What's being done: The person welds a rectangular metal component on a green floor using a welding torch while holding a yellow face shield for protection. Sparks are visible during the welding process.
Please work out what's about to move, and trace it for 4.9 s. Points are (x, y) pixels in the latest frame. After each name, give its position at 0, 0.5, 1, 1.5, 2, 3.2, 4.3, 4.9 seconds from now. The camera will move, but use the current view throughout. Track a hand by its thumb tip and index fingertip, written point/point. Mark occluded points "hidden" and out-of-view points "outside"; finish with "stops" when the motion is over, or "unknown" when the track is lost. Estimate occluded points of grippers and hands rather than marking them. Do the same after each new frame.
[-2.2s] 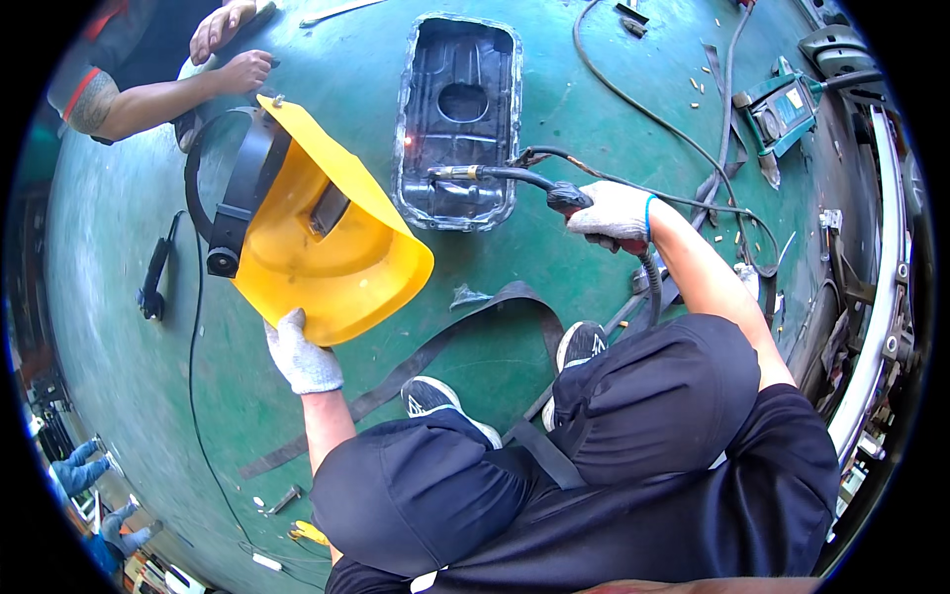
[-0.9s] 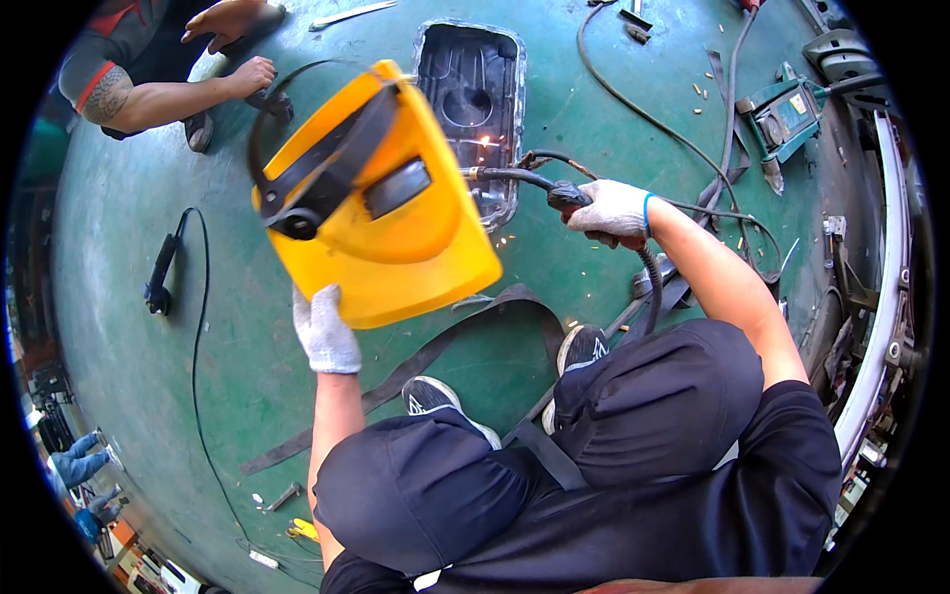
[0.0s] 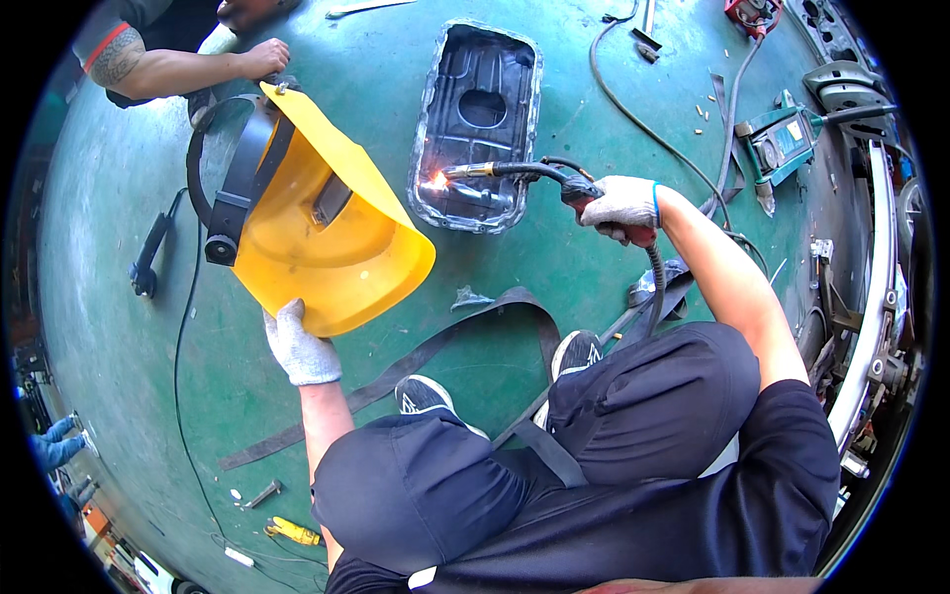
yellow welding face shield: (324, 220) (358, 208) (431, 206) (307, 221) (385, 207) (386, 207) (329, 221) (431, 212)
welding torch with black hose: (577, 190) (577, 186) (578, 187) (577, 194) (578, 195) (576, 197) (577, 203) (576, 213)
left hand: (294, 302)/(274, 275) (313, 295)/(291, 265) (364, 278)/(346, 243) (284, 302)/(267, 278) (334, 285)/(317, 254) (334, 286)/(314, 255) (297, 299)/(278, 272) (365, 283)/(349, 248)
right hand: (584, 222)/(594, 222) (587, 219)/(594, 219) (585, 218)/(592, 219) (584, 224)/(587, 224) (586, 224)/(594, 224) (586, 227)/(592, 226) (584, 232)/(592, 232) (580, 241)/(588, 242)

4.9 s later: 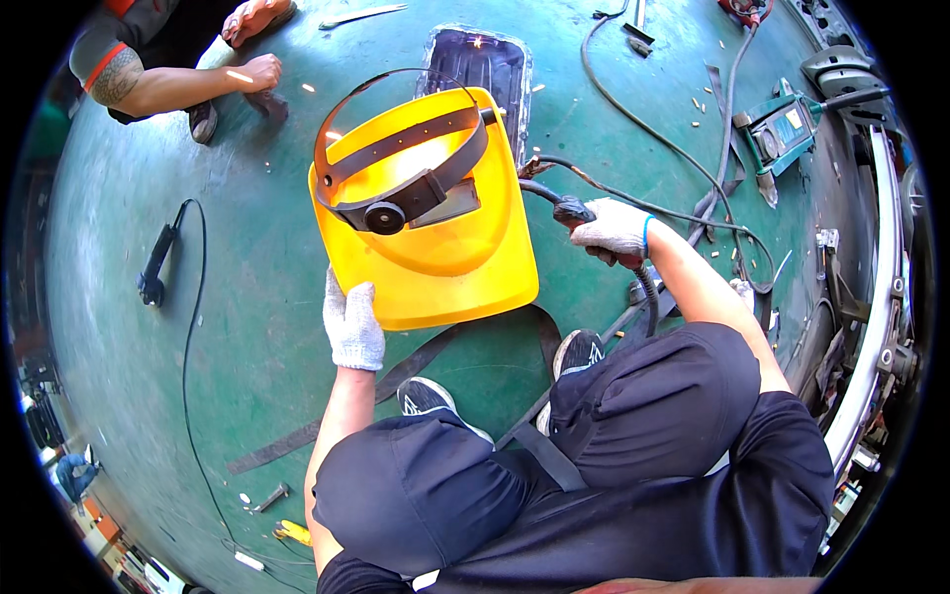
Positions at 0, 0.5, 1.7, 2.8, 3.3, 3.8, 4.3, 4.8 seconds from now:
yellow welding face shield: (425, 215) (349, 221) (409, 211) (433, 204) (384, 203) (304, 225) (418, 207) (313, 221)
welding torch with black hose: (570, 211) (569, 215) (569, 217) (566, 228) stops
left hand: (363, 287)/(346, 254) (314, 297)/(293, 267) (346, 287)/(328, 256) (376, 284)/(363, 256) (344, 290)/(331, 269) (292, 302)/(272, 285) (368, 287)/(355, 263) (302, 298)/(284, 284)
right hand: (575, 239)/(583, 240) (573, 242)/(579, 245) (571, 244)/(578, 247) (566, 257)/(572, 260) stops

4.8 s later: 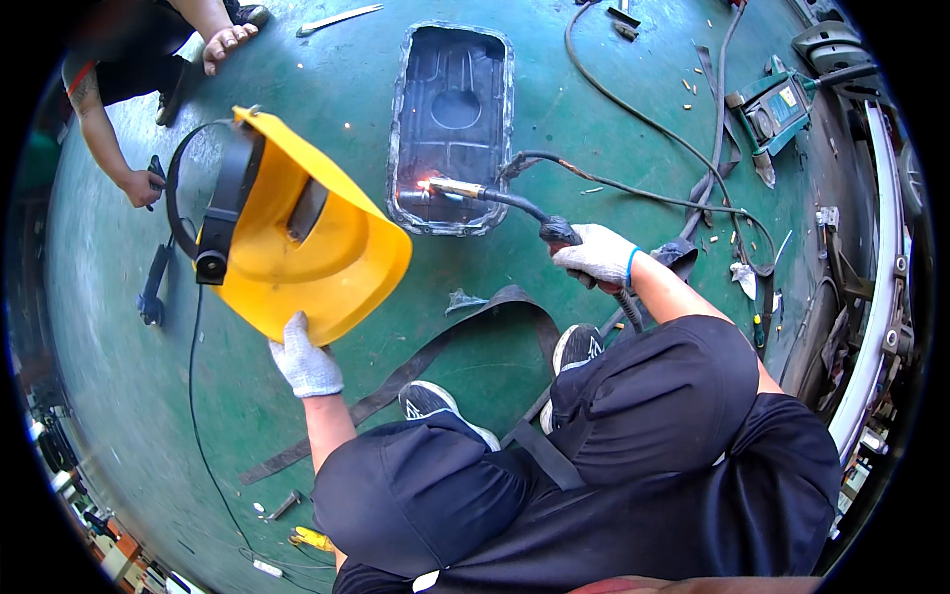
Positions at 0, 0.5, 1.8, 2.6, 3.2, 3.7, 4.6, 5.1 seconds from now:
yellow welding face shield: (300, 235) (375, 216) (396, 215) (301, 238) (399, 217) (373, 221) (416, 219) (335, 226)
left hand: (295, 313)/(277, 299) (341, 304)/(325, 282) (351, 301)/(334, 277) (296, 319)/(275, 302) (353, 302)/(336, 277) (336, 305)/(320, 283) (362, 299)/(344, 270) (310, 312)/(291, 291)

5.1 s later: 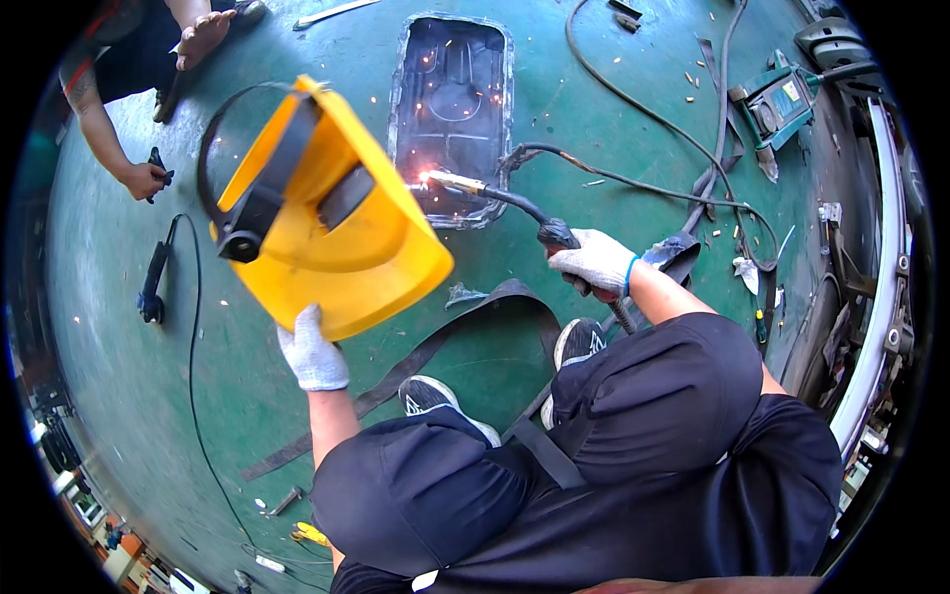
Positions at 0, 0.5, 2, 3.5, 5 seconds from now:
yellow welding face shield: (334, 220) (335, 223) (321, 227) (389, 209) (419, 208)
left hand: (309, 306)/(290, 285) (312, 309)/(292, 289) (302, 313)/(283, 293) (342, 293)/(324, 267) (364, 289)/(346, 257)

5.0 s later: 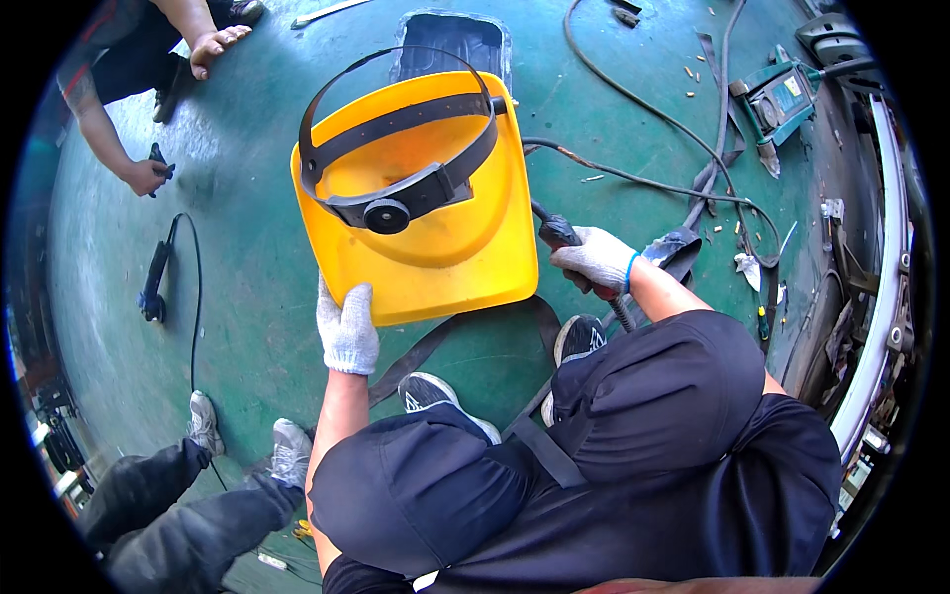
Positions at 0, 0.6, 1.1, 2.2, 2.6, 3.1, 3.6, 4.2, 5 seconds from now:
yellow welding face shield: (416, 205) (340, 213) (394, 200) (331, 213) (415, 203) (310, 222) (347, 212) (402, 201) (359, 204)
left hand: (360, 287)/(342, 255) (311, 298)/(292, 276) (344, 285)/(326, 259) (305, 301)/(283, 280) (357, 285)/(339, 255) (297, 304)/(278, 286) (313, 298)/(293, 276) (347, 285)/(327, 255) (318, 294)/(298, 271)

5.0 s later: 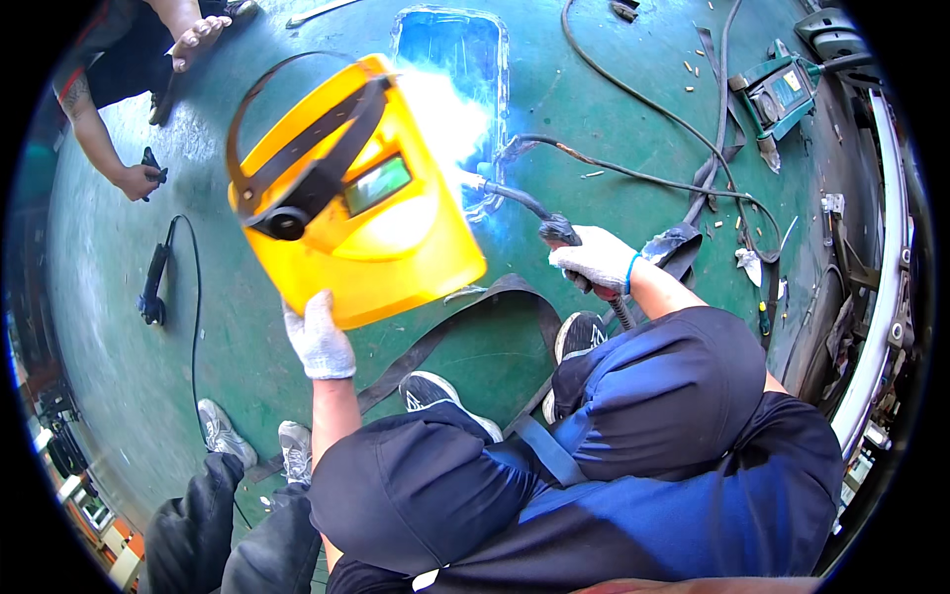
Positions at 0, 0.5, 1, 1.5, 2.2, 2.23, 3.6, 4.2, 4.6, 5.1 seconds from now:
yellow welding face shield: (359, 202) (380, 201) (325, 212) (422, 192) (335, 209) (323, 210) (349, 197) (369, 194) (419, 194) (297, 217)
left hand: (318, 292)/(298, 270) (333, 288)/(313, 262) (306, 300)/(288, 283) (350, 264)/(335, 234) (283, 307)/(286, 265) (275, 310)/(278, 268) (292, 300)/(293, 253) (307, 295)/(308, 248) (345, 285)/(336, 229) (263, 313)/(259, 272)

